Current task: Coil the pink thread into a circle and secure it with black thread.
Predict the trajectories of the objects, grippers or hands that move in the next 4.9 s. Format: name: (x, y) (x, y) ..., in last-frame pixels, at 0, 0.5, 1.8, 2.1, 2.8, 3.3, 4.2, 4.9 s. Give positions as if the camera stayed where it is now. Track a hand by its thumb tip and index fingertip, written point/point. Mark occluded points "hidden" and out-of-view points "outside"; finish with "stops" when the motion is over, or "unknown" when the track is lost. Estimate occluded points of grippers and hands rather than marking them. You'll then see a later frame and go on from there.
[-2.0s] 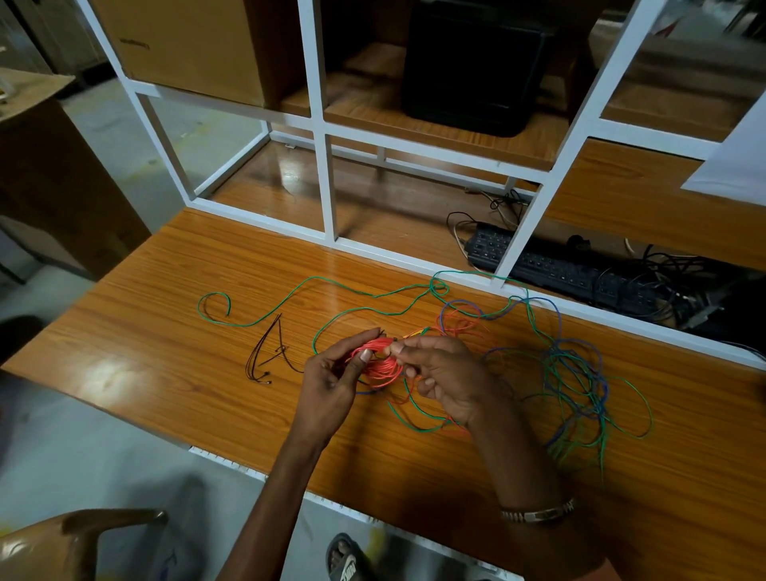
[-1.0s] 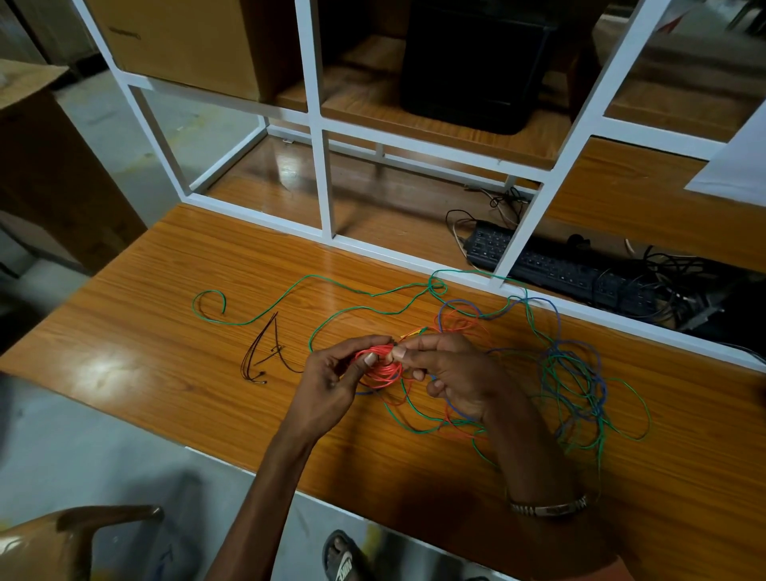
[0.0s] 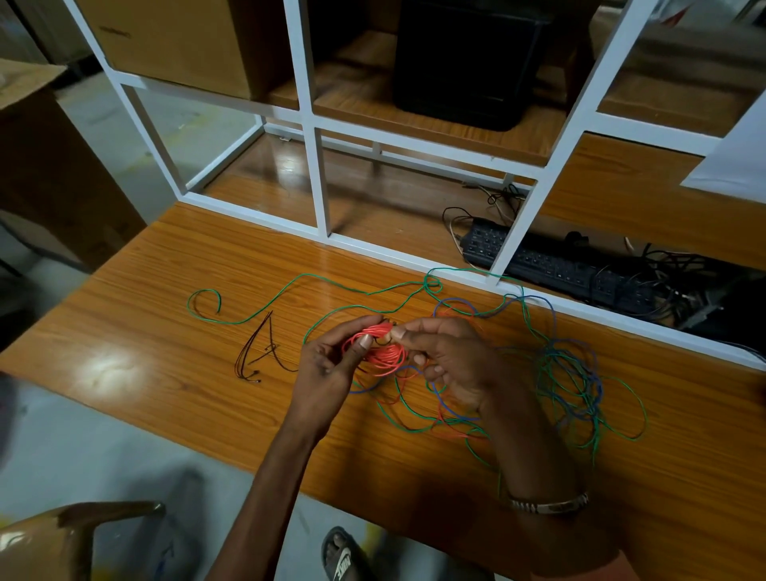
pink thread coil: (378, 349) (422, 328) (476, 323) (478, 329) (462, 328) (471, 316) (478, 334) (477, 333)
short black thread tie: hidden hidden hidden hidden (472, 300) (478, 279) hidden hidden
left hand: (367, 339)/(376, 320) (406, 324)/(416, 300) (459, 318)/(462, 290) (460, 325)/(464, 297) (445, 321)/(452, 294) (450, 309)/(449, 281) (455, 324)/(465, 297) (449, 324)/(459, 299)
right hand: (392, 334)/(389, 340) (438, 315)/(430, 321) (491, 303)/(481, 312) (496, 311)/(483, 320) (479, 305)/(476, 310) (487, 284)/(483, 274) (488, 311)/(505, 280) (490, 310)/(511, 283)

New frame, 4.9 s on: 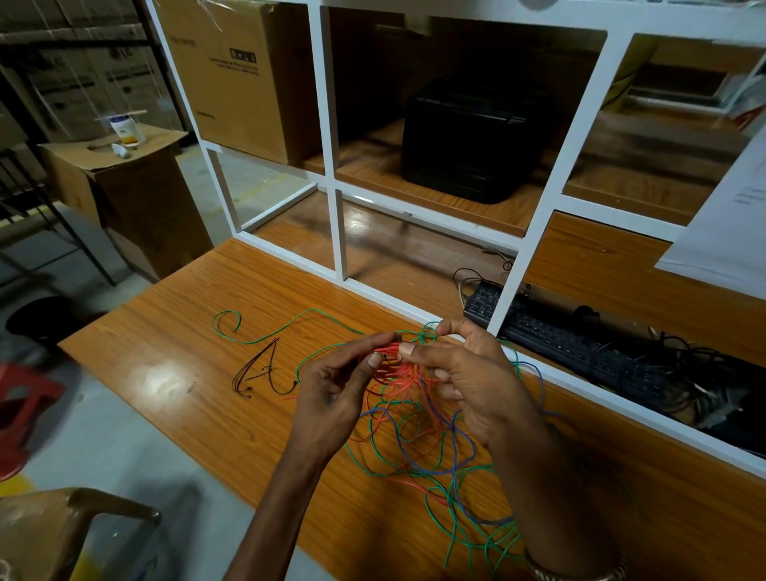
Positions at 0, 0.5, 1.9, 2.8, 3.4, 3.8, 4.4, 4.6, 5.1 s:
pink thread coil: (395, 367) (397, 368) (400, 379) (401, 396) (407, 408) (407, 408) (421, 406) (426, 401) (416, 402)
left hand: (375, 355)/(387, 334) (380, 357)/(391, 336) (385, 368)/(395, 348) (390, 376)/(403, 358) (395, 383)/(408, 365) (398, 384)/(410, 370) (415, 383)/(426, 369) (421, 381)/(432, 367) (409, 378)/(419, 369)
right hand: (403, 346)/(432, 327) (404, 351)/(430, 331) (410, 362)/(439, 341) (407, 364)/(412, 357) (416, 370)/(422, 369) (426, 351)/(433, 351) (442, 351)/(431, 348) (447, 356)/(442, 351) (484, 348)/(488, 334)

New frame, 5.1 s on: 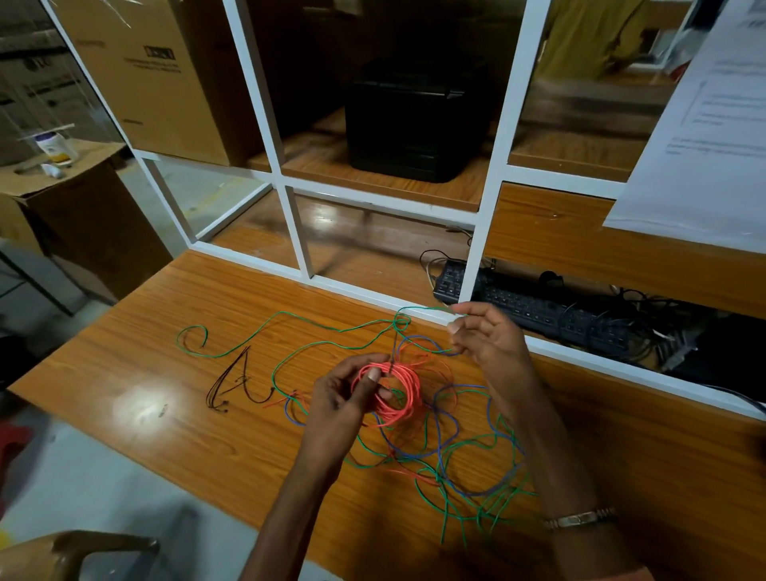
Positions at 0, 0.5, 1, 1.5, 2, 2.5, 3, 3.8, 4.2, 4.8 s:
pink thread coil: (389, 392) (391, 396) (423, 423) (491, 415) (581, 391) (584, 383) stops
short black thread tie: (393, 353) (399, 350) (413, 373) (487, 373) (594, 372) stops
long pink thread: (421, 401) (421, 401) (421, 401) (421, 401) (421, 401) (421, 401) (421, 401) (409, 402) (396, 404) (391, 394)
left hand: (378, 369)/(387, 358) (382, 375)/(389, 365) (419, 400)/(423, 397) (498, 397)/(502, 396) (503, 436)/(501, 428) (454, 423)/(463, 423) (403, 492)/(404, 489) (372, 507)/(372, 502) (335, 422)/(325, 439) (345, 413)/(353, 426)
right hand: (450, 327)/(451, 313) (398, 356)/(398, 357) (431, 389)/(431, 388) (519, 415)/(516, 403) (595, 391)/(592, 395) (600, 394)/(600, 412) (456, 504)/(459, 476) (444, 477)/(448, 479) (438, 470)/(431, 473) (356, 438)/(346, 417)

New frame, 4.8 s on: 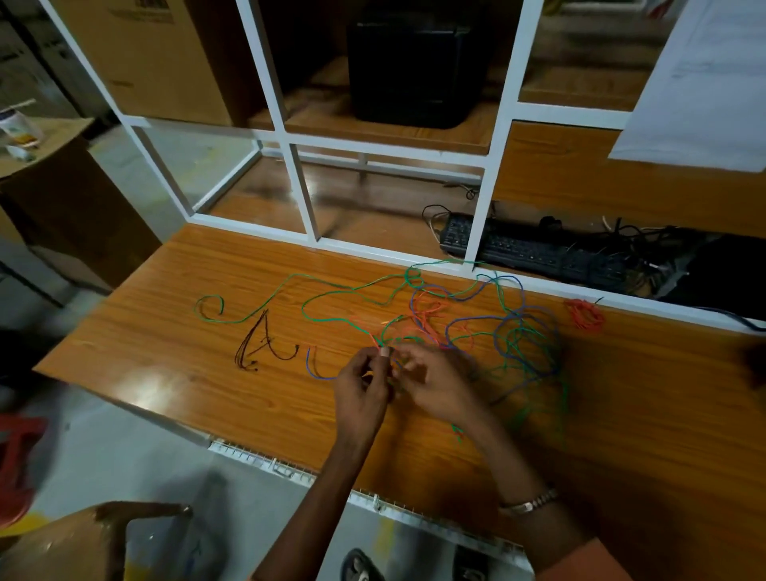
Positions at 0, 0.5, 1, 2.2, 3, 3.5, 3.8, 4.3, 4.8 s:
long pink thread: (419, 333) (419, 330) (437, 320) (436, 332) (459, 359) (490, 343) (467, 376) (449, 373) (523, 334)
left hand: (383, 350)/(391, 361) (370, 336)/(372, 352) (460, 346)/(458, 341) (397, 300)/(403, 322) (465, 343)/(463, 359) (484, 360)/(487, 387) (483, 354)/(468, 371) (458, 329)/(450, 354) (485, 369)/(470, 385)
right hand: (394, 372)/(383, 355) (434, 341)/(428, 339) (457, 326)/(444, 325) (483, 360)/(475, 378) (484, 371)/(501, 411) (555, 292)/(527, 279) (470, 359)/(460, 379) (465, 347)/(484, 401) (565, 302)/(537, 290)

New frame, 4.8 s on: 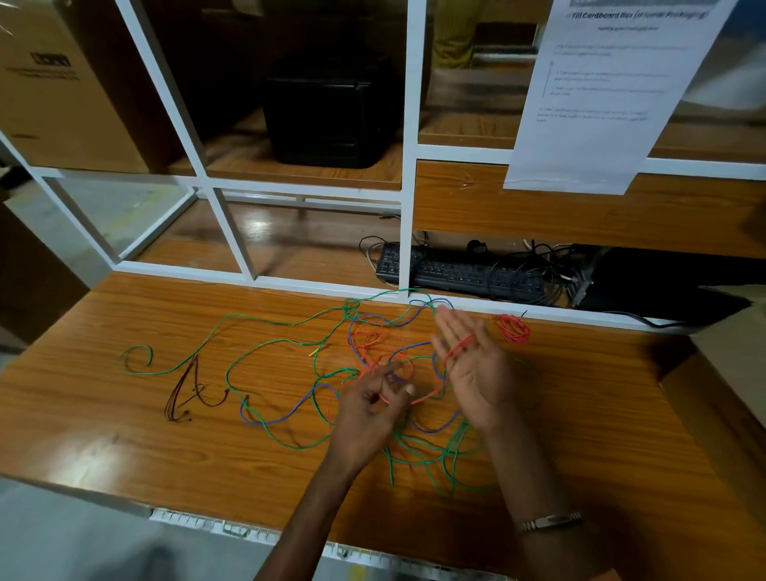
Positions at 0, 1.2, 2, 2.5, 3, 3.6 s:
long pink thread: (452, 353) (479, 359) (401, 395) (445, 353) (383, 407) (442, 344)
left hand: (408, 392)/(394, 411) (352, 351)/(357, 384) (320, 343)/(327, 351) (374, 378)/(369, 396) (359, 355)/(340, 380) (391, 388)/(383, 413)
right hand: (473, 321)/(448, 311) (481, 342)/(473, 334) (414, 352)/(397, 421) (449, 329)/(436, 324) (370, 368)/(353, 445) (446, 315)/(429, 310)

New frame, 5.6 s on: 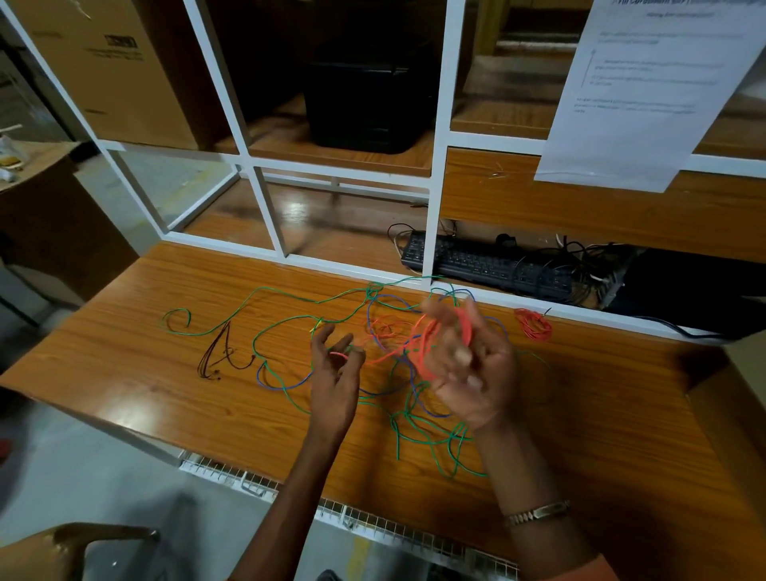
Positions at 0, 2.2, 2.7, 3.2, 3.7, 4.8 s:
long pink thread: (436, 343) (437, 349) (428, 383) (421, 366) (456, 322) (468, 332)
left hand: (364, 347)/(340, 323) (387, 352)/(401, 355) (391, 348)/(399, 315) (379, 332)/(386, 327) (404, 346)/(406, 325) (375, 317)/(389, 323)
right hand: (454, 302)/(413, 305) (461, 307)/(420, 320) (396, 337)/(393, 362) (437, 306)/(426, 386) (464, 286)/(442, 283) (479, 299)/(464, 322)

